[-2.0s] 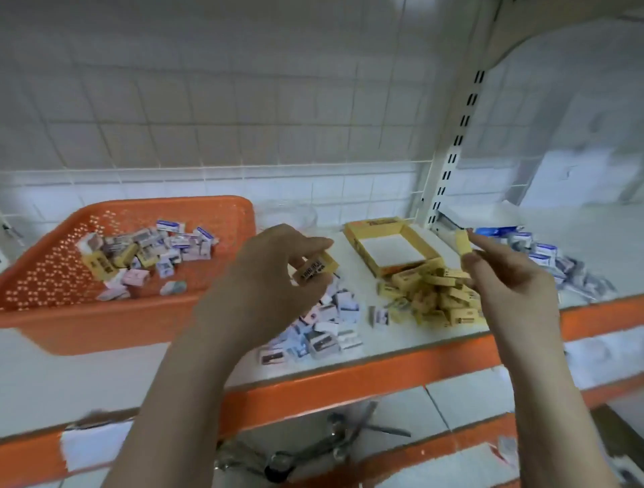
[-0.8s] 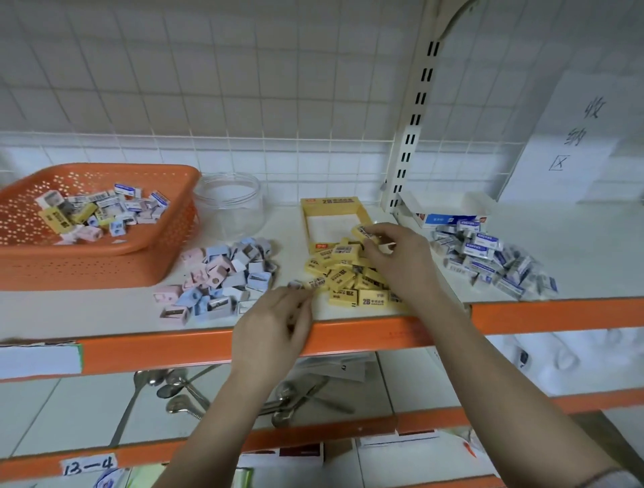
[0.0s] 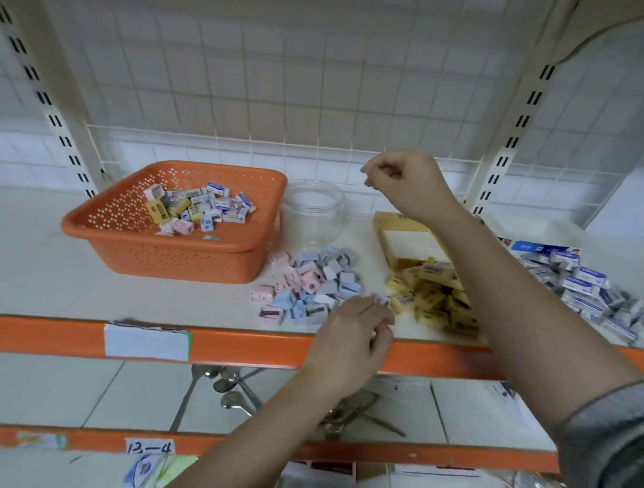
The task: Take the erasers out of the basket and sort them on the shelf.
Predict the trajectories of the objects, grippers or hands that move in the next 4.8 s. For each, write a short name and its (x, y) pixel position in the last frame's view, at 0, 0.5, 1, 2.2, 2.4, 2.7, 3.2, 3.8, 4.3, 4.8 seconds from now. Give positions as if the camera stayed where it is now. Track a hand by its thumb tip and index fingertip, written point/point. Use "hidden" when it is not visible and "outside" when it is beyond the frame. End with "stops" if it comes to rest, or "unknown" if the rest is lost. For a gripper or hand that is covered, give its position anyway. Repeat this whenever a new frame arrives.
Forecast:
white and blue eraser: hidden hidden (225, 203) (315, 187) (413, 214) (621, 269) (619, 282) hidden hidden hidden
white and blue eraser: hidden hidden hidden (234, 181) (302, 199) (461, 258) (558, 300) (611, 298) hidden hidden
left hand: (382, 321)/(389, 323) (142, 207)/(164, 216) (118, 184)/(141, 191) (229, 187)/(237, 177) (299, 206)/(310, 194) (469, 267)/(479, 245) (574, 304)/(582, 286) (623, 305)/(622, 288) (466, 242)/(472, 234) (160, 197)/(170, 195)
right hand: (370, 169)/(360, 177) (227, 193)/(226, 192) (228, 200)/(233, 193) (316, 195)/(315, 191) (412, 220)/(414, 219) (621, 275)/(618, 275) (634, 279)/(637, 308) outside (595, 290)/(579, 277) (271, 180)/(265, 177)

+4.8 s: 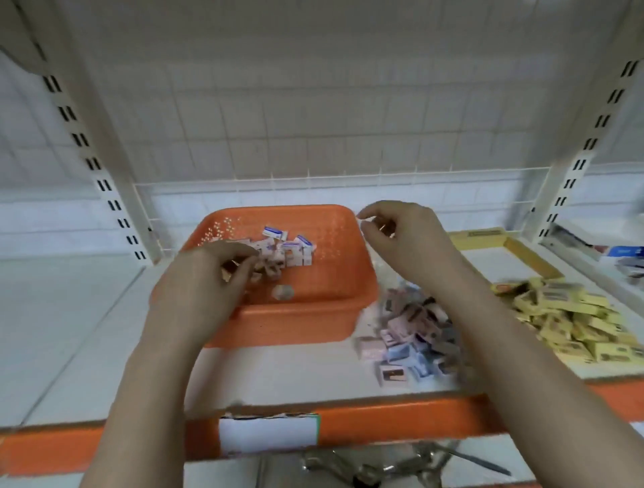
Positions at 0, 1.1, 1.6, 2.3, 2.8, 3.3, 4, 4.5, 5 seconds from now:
white and blue eraser: (274, 233) (331, 214) (373, 231) (437, 230) outside outside hidden hidden hidden
white and blue eraser: hidden (276, 235) (295, 232) (340, 225) (609, 287) outside outside hidden hidden
left hand: (250, 258)/(260, 254) (269, 226)/(280, 219) (266, 228)/(275, 228) (334, 228)/(338, 221) (602, 286)/(606, 275) outside outside outside (293, 252)/(305, 248)
right hand: (365, 222)/(355, 219) (325, 223)/(343, 228) (366, 246)/(378, 250) (428, 245)/(441, 250) outside outside outside outside (396, 207)/(383, 204)

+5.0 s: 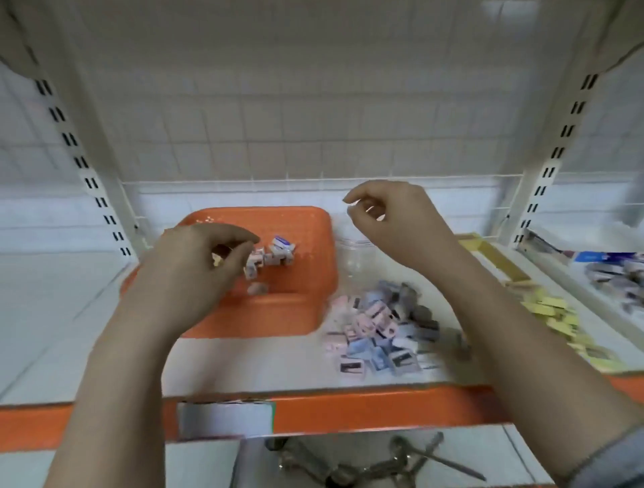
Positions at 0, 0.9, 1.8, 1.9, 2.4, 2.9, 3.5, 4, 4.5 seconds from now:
white and blue eraser: (283, 244) hidden (320, 261) (319, 263) (345, 251) outside outside hidden hidden
white and blue eraser: hidden hidden (246, 240) (244, 236) (271, 222) (512, 286) outside outside hidden
left hand: (250, 244)/(263, 242) (159, 241)/(175, 238) (244, 242)/(238, 231) (244, 242)/(237, 232) (274, 222)/(279, 218) (525, 283)/(511, 283) outside outside (636, 249)/outside
right hand: (353, 206)/(342, 203) (268, 251)/(275, 249) (328, 267)/(299, 267) (329, 267)/(296, 265) (348, 249)/(336, 248) outside outside outside outside

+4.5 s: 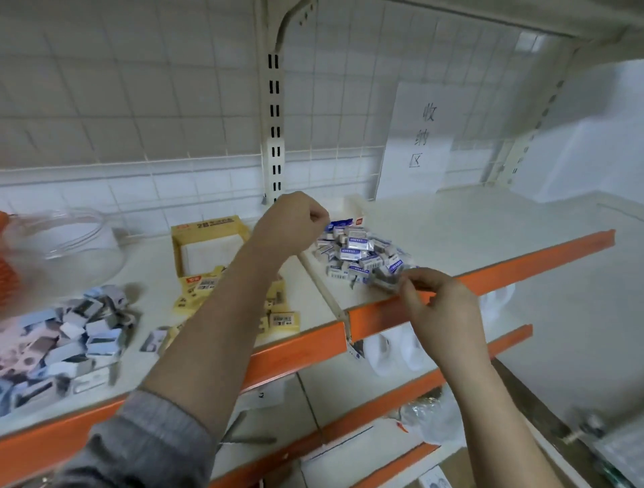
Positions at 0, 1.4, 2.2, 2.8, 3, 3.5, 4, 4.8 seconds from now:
pale pencil sharpener: hidden outside outside (12, 269) (96, 318) hidden hidden hidden
left hand: (313, 220)/(320, 226) outside outside outside outside outside outside outside
right hand: (405, 278)/(394, 277) outside outside outside (73, 322)/(83, 301) (110, 344)/(112, 327) outside outside

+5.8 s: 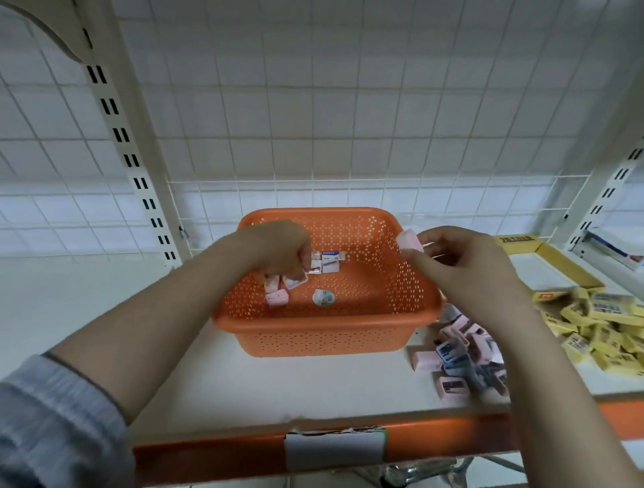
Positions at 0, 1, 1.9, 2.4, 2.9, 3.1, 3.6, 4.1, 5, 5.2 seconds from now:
pink pencil sharpener: (409, 241) (542, 361) (539, 377) stops
pale pink pencil sharpener: (294, 279) (455, 332) hidden hidden hidden hidden hidden hidden hidden hidden
pale lavender pencil sharpener: (330, 263) (330, 263) (330, 262) (331, 262) (358, 231) (408, 229) (469, 253) (596, 272) (605, 366) (605, 366)
white pencil sharpener: (314, 267) (314, 267) (314, 267) (314, 267) (314, 267) (314, 267) (333, 241) (474, 269) (482, 328) hidden
left hand: (302, 278)/(309, 276) (477, 333)/(470, 312) (421, 276)/(425, 269) (288, 247)/(296, 245) (302, 243)/(304, 247) (319, 257)/(319, 250) (335, 245)/(338, 234) (482, 273)/(476, 255) (484, 328)/(471, 305) (490, 295)/(483, 284)
right hand: (401, 249)/(406, 249) (539, 366)/(524, 341) (532, 297)/(516, 284) (335, 257)/(329, 251) (349, 233)/(366, 228) (397, 243)/(406, 237) (457, 267)/(470, 256) (595, 285)/(587, 267) (608, 356)/(598, 345) (590, 325)/(577, 315)

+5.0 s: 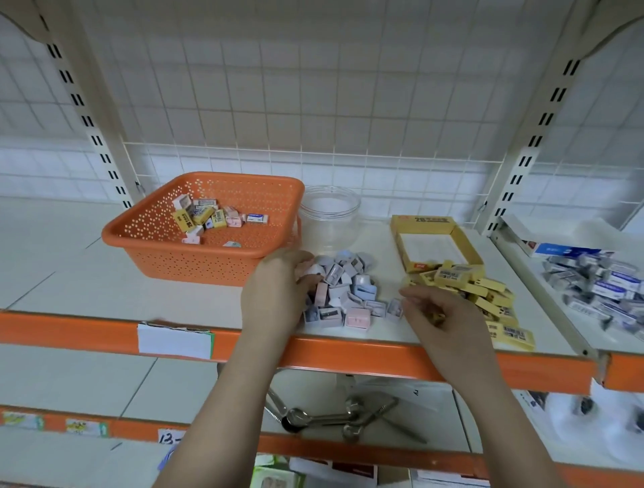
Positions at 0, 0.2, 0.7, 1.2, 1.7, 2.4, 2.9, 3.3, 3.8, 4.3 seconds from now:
white and blue eraser: (256, 217) (256, 217) (256, 217) (261, 204) (256, 220) (546, 285) outside hidden hidden hidden
white and blue eraser: hidden hidden hidden (211, 205) (235, 207) (389, 258) (602, 317) outside hidden hidden
left hand: (316, 272)/(313, 253) (291, 234)/(295, 227) (173, 201)/(183, 203) (201, 189)/(206, 197) (233, 212)/(243, 206) (407, 266)/(409, 261) (630, 323)/(631, 305) outside outside (356, 216)/(364, 212)
right hand: (403, 301)/(396, 291) (383, 271)/(375, 262) (249, 201)/(252, 206) (255, 205)/(269, 205) (252, 235)/(248, 225) (538, 289)/(544, 285) outside outside outside (476, 234)/(464, 236)

